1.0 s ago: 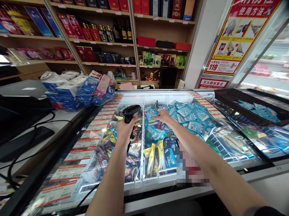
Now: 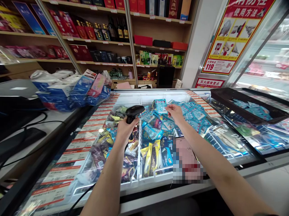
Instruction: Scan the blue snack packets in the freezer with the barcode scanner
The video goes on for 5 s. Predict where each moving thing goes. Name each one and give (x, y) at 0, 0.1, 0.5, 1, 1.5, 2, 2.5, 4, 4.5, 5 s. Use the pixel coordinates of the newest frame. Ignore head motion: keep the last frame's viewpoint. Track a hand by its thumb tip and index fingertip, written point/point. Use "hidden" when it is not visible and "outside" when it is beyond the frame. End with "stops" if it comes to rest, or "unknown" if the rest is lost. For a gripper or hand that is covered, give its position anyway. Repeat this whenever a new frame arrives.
black barcode scanner: (133, 112) (135, 112) (149, 116) (150, 116) (151, 117) (148, 115) (138, 112) (136, 112) (152, 117) (154, 118)
blue snack packet: (161, 107) (170, 106) (175, 107) (171, 110) (171, 110) (174, 109) (180, 107) hidden hidden hidden
blue snack packet: hidden hidden hidden hidden hidden hidden hidden (165, 110) (173, 110) (173, 110)
left hand: (140, 119)/(136, 121) (142, 119)/(138, 122) (153, 123)/(149, 126) (154, 124)/(150, 127) (154, 125)/(149, 130) (152, 123)/(147, 127) (144, 119)/(140, 123) (143, 119)/(139, 122) (156, 126)/(151, 128) (158, 127)/(153, 130)
right hand: (165, 108)/(167, 108) (170, 109)/(172, 109) (174, 110)/(175, 112) (173, 111)/(176, 113) (173, 111)/(177, 113) (177, 109)/(179, 111) (184, 107)/(188, 105) (167, 110)/(172, 111) (178, 110)/(181, 113) (178, 110)/(181, 114)

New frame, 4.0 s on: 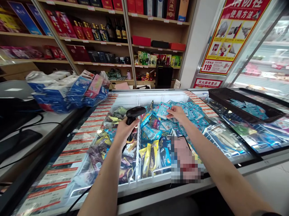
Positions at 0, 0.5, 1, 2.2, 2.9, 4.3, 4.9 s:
black barcode scanner: (134, 113) (150, 117) (152, 119) (153, 119) (158, 118) (162, 118) (155, 121)
blue snack packet: (163, 110) (171, 111) (171, 111) (173, 110) (179, 109) hidden hidden
left hand: (141, 120)/(137, 123) (153, 127)/(149, 128) (156, 127)/(151, 130) (156, 127)/(150, 128) (160, 127)/(155, 114) (143, 110)/(147, 126) (151, 133)/(145, 126)
right hand: (165, 111)/(170, 111) (176, 110)/(179, 114) (176, 111)/(179, 114) (178, 110)/(180, 113) (182, 110)/(186, 104) (187, 103)/(183, 117) (189, 102)/(179, 119)

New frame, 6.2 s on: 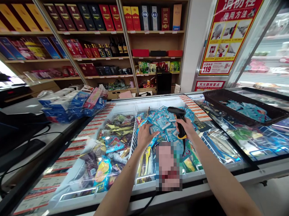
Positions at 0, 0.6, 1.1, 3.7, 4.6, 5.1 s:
black barcode scanner: (179, 117) (185, 113) (179, 117) (175, 119) (174, 119) (173, 120)
blue snack packet: (154, 129) (146, 124) (141, 122) hidden (128, 126) (128, 126)
left hand: (159, 132)/(153, 125) (146, 124)/(140, 121) (143, 124)/(137, 121) unknown
right hand: (177, 119)/(176, 118) (180, 118)/(181, 117) (176, 123)/(175, 120) (174, 124)/(172, 123) (174, 124)/(171, 123) (173, 126)/(171, 126)

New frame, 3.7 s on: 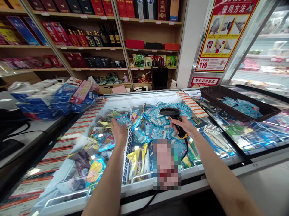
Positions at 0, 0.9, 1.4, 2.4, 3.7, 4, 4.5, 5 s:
black barcode scanner: (173, 115) (172, 116) (171, 117) (168, 117) (162, 115) (162, 116) (166, 115) (168, 113)
blue snack packet: hidden (145, 123) (143, 118) (144, 118) (142, 118) (142, 118) (128, 116) (126, 122)
right hand: (172, 121)/(169, 120) (172, 121)/(169, 120) (171, 123)/(169, 123) (168, 123)/(168, 124) (162, 120)/(161, 121) (162, 121)/(161, 121) (166, 118)/(163, 118) (166, 116)/(164, 116)

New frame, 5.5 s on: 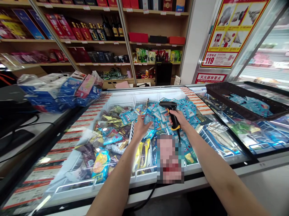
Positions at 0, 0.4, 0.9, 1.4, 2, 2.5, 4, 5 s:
black barcode scanner: (172, 109) (169, 109) (166, 111) (165, 111) (169, 110) stops
blue snack packet: (148, 120) (140, 113) (139, 113) (138, 113) (127, 110) (129, 114) stops
blue snack packet: hidden hidden hidden hidden hidden hidden (156, 111) (142, 107)
left hand: (153, 122)/(146, 117) (142, 116)/(136, 114) (141, 117)/(135, 114) (141, 117)/(134, 114) (131, 116)/(124, 110) (133, 118)/(127, 109) (160, 112)/(154, 102) (142, 109)/(138, 109)
right hand: (169, 111)/(167, 111) (167, 110)/(165, 111) (166, 114)/(164, 117) (165, 115)/(164, 119) (169, 112)/(165, 114) stops

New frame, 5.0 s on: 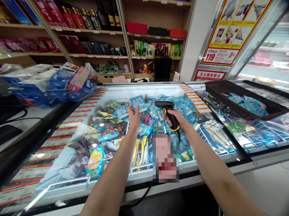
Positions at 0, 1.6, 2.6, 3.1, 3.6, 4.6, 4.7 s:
blue snack packet: (138, 104) (133, 108) (126, 113) stops
blue snack packet: hidden hidden hidden (151, 107) (147, 105) (138, 102) (138, 102)
left hand: (138, 106)/(134, 105) (131, 110)/(127, 105) (138, 114)/(139, 110) (152, 107)/(151, 108) (144, 109)/(141, 109) (138, 109)/(135, 106) (138, 109)/(135, 106)

